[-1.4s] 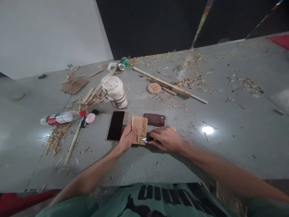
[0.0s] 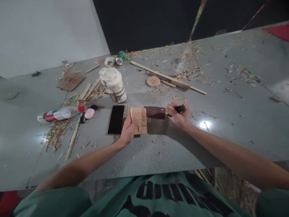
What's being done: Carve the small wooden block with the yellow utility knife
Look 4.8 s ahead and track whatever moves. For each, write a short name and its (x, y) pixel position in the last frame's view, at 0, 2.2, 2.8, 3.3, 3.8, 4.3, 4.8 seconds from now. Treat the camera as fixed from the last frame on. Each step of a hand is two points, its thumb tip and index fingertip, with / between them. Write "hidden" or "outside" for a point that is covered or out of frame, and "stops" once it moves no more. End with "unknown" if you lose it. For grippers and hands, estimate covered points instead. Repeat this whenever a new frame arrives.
yellow utility knife: (177, 110) (172, 122) (172, 114) (172, 118) (165, 111) (161, 115) (160, 116)
left hand: (139, 116)/(140, 111) (141, 112)/(138, 109) (138, 111)/(137, 108) (139, 112)/(138, 108) (139, 111)/(137, 107) (146, 116)/(145, 110) (147, 117)/(145, 111)
right hand: (161, 111)/(158, 105) (162, 120)/(153, 119) (169, 117)/(169, 120) (169, 117)/(168, 121) (158, 113)/(154, 112) (157, 116)/(155, 117) (158, 117)/(154, 119)

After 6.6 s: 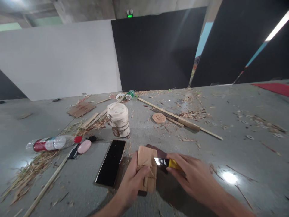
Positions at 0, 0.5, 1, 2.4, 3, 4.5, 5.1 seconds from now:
small wooden block: (147, 169) (149, 170) (150, 173) (158, 188) (149, 174) (160, 182) (161, 172)
yellow utility knife: (171, 163) (171, 163) (176, 155) (196, 141) (173, 163) (182, 175) (181, 165)
left hand: (150, 164)/(150, 155) (151, 165)/(151, 157) (154, 171)/(154, 159) (158, 185)/(158, 172) (151, 165)/(149, 155) (119, 159)/(114, 145) (114, 150)/(109, 138)
right hand: (171, 164)/(166, 161) (171, 163)/(164, 160) (177, 155)/(171, 148) (190, 142)/(186, 136) (171, 163)/(166, 160) (170, 177)/(175, 179) (168, 166)/(171, 167)

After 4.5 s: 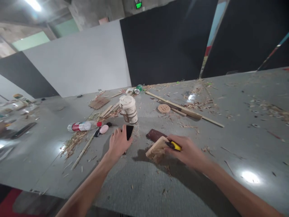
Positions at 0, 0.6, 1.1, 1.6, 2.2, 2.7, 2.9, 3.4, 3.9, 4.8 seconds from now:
small wooden block: (157, 149) (159, 145) hidden hidden (160, 146) (157, 146) (150, 140) (149, 139) (150, 142) (152, 144)
yellow utility knife: (174, 145) (176, 140) hidden hidden (176, 142) (175, 141) (173, 138) (167, 140) (165, 144) (162, 145)
black smartphone: (126, 138) (126, 138) (126, 138) (126, 139) (109, 129) (112, 135) stops
left hand: (129, 136)/(125, 127) (125, 130)/(122, 123) (122, 130)/(122, 123) (130, 134)/(123, 122) (120, 133)/(114, 121) (163, 144)/(167, 149) (154, 137)/(159, 143) (153, 139)/(158, 142) (156, 144)/(157, 139) (161, 149)/(158, 135)

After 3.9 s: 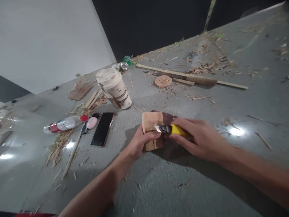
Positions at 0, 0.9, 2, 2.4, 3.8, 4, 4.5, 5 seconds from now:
small wooden block: (153, 131) (156, 135) (158, 136) (157, 137) stops
yellow utility knife: (174, 130) (171, 132) stops
left hand: (162, 134)/(161, 124) (173, 141)/(163, 119) (176, 136)/(167, 116) (178, 137)/(165, 118) (177, 137)/(165, 122) (179, 140)/(163, 120) (177, 137)/(164, 121) (178, 139)/(164, 121)
right hand: (169, 132)/(170, 131) (171, 136)/(170, 135) (169, 137)/(175, 138) stops

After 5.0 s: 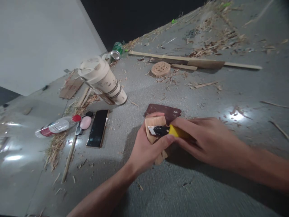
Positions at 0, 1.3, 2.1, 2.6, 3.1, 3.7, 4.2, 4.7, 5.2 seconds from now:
small wooden block: (156, 139) (156, 136) (156, 137) (156, 135) (153, 133) (158, 137) (160, 136) (158, 138) (159, 140)
yellow utility knife: (171, 131) (172, 136) (171, 131) (173, 138) (169, 136) (173, 130) (174, 135) (174, 130) (174, 132)
left hand: (182, 140)/(164, 117) (183, 147)/(162, 114) (181, 138)/(160, 109) (184, 148)/(164, 112) (179, 142)/(161, 111) (182, 141)/(163, 112) (188, 149)/(169, 115) (180, 137)/(164, 116) (177, 137)/(167, 119)
right hand: (170, 137)/(178, 136) (173, 140)/(177, 141) (172, 137)/(179, 136) (175, 140)/(179, 141) (169, 141)/(175, 141) (172, 136)/(179, 135) (176, 138)/(182, 140) (173, 135)/(182, 134) (174, 136)/(182, 136)

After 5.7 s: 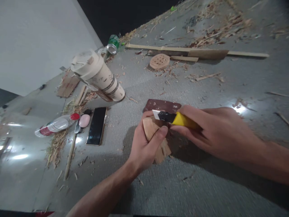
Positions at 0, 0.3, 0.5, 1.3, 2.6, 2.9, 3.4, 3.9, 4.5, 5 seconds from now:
yellow utility knife: (177, 119) (177, 119) (177, 118) (175, 125) (175, 129) (174, 135) (174, 130) (174, 127) (174, 127) (181, 110)
left hand: (168, 124)/(162, 115) (155, 118)/(156, 113) unknown
right hand: (173, 128)/(181, 124) (172, 127)/(181, 122) (173, 126)/(179, 121) (172, 133)/(182, 129) (175, 134)/(179, 131) (176, 137)/(172, 133) (175, 132)/(177, 131) (175, 131)/(176, 126) (175, 132)/(180, 129) (176, 117)/(189, 118)

